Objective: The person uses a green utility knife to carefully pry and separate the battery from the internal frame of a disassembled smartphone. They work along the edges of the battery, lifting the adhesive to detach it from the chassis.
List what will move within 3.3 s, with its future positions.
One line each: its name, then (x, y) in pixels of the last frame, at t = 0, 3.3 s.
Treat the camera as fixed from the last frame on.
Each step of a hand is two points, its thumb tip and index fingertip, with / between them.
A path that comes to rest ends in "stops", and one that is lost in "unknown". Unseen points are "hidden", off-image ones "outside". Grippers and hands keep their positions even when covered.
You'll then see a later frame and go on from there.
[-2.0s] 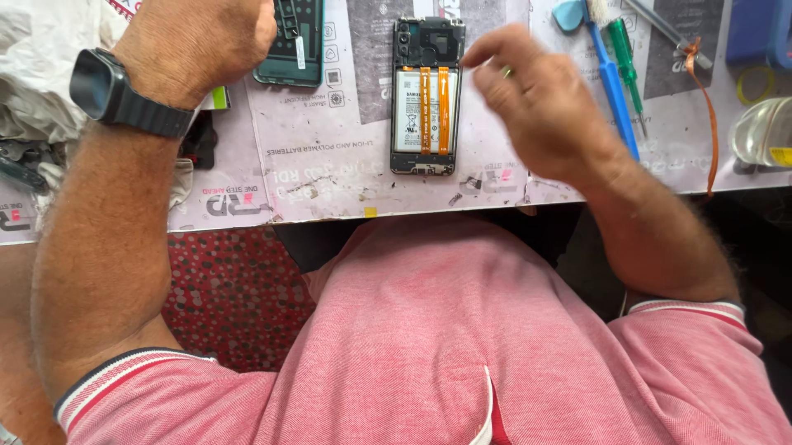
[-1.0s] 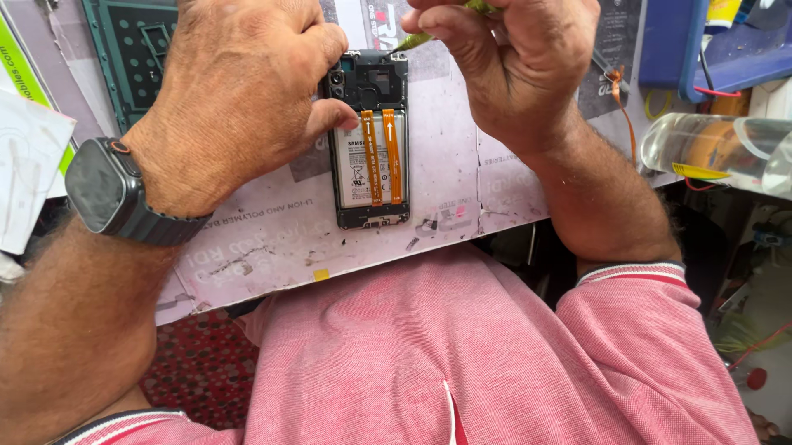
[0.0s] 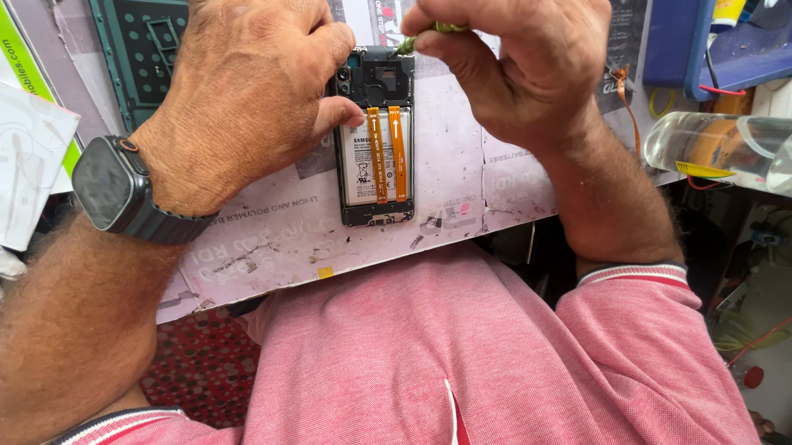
left hand: (358, 124)/(340, 52) (359, 46)/(370, 14)
right hand: (407, 47)/(423, 6) (429, 37)/(440, 19)

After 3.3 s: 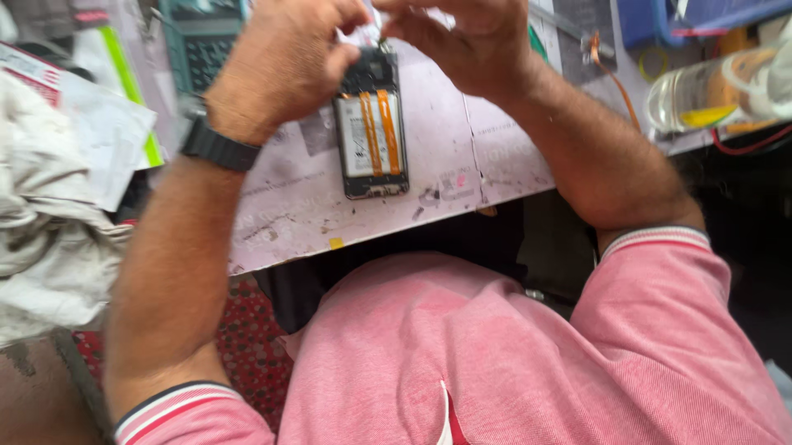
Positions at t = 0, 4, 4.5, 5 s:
green precision screwdriver: (386, 22) hidden hidden (410, 30)
left hand: (356, 53)/(361, 29) (349, 66)/(368, 42) stops

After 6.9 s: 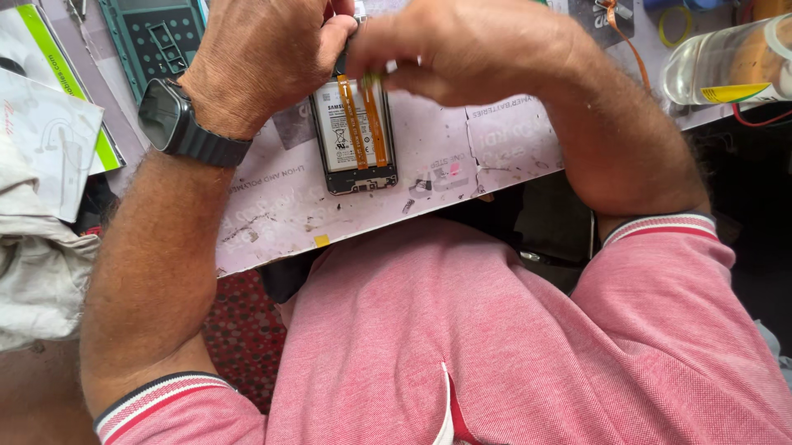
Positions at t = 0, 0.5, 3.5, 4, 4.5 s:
green precision screwdriver: (375, 75) (371, 110) outside hidden hidden
opened smartphone with exposed battery: (353, 109) (348, 121) (328, 124) (328, 124) (333, 106)
right hand: (384, 88)/(353, 71) (387, 120)/(352, 109) (395, 6)/(394, 13) unknown

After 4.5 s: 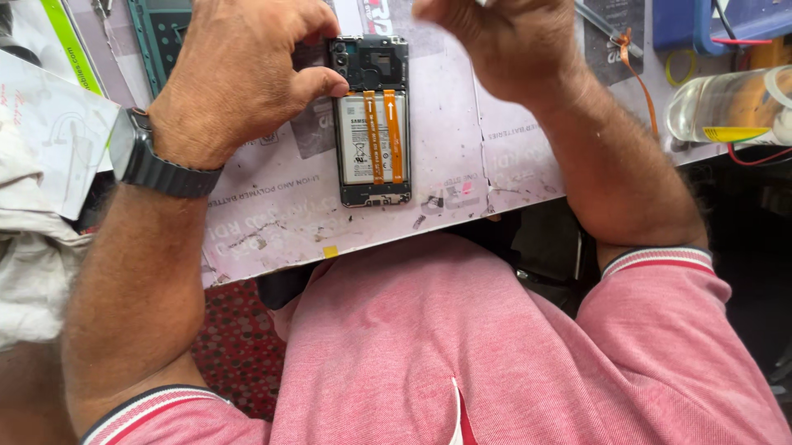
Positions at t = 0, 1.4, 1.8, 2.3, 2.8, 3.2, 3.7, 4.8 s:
green precision screwdriver: hidden (399, 13) (403, 11) (401, 10) (397, 13) (382, 8) (382, 1) outside
left hand: (345, 86)/(329, 39) (369, 94)/(359, 34) (366, 93)/(356, 35) (365, 92)/(356, 33) (364, 91)/(355, 33) (355, 91)/(350, 32) (352, 86)/(349, 31) (349, 81)/(346, 25)
right hand: (421, 19)/(425, 10) outside outside/(456, 18) outside/(451, 17) (402, 24)/outside (374, 11)/outside outside (381, 11)/outside

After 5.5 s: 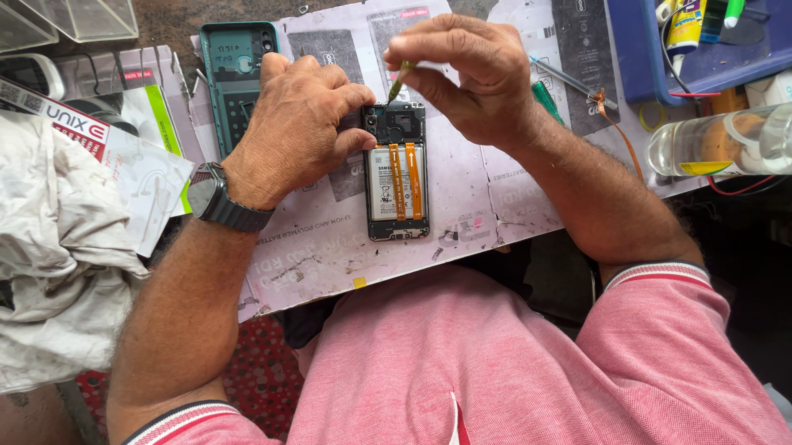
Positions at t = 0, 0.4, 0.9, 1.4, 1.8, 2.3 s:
right hand: (400, 77)/(396, 55) (398, 82)/(392, 61) (408, 83)/(403, 67) (408, 89)/(406, 73) (410, 86)/(408, 78) (407, 93)/(405, 81)

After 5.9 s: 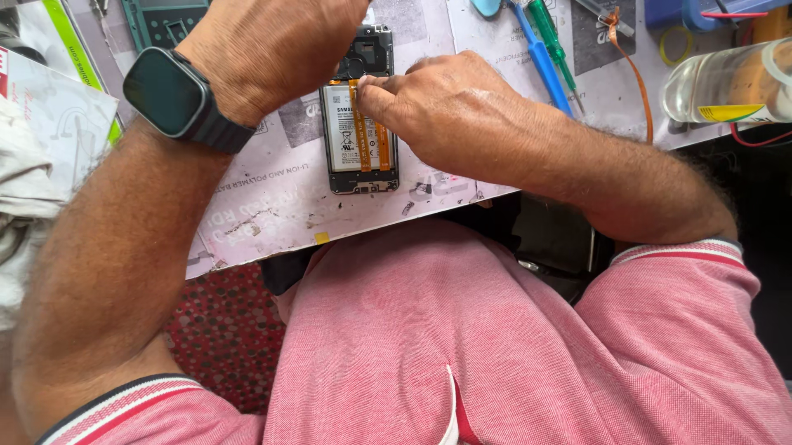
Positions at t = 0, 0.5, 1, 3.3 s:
opened smartphone with exposed battery: (360, 111) (360, 107) (360, 103) (370, 92)
right hand: (397, 111)/(376, 96) (399, 105)/(372, 79) (405, 105)/(375, 84) unknown

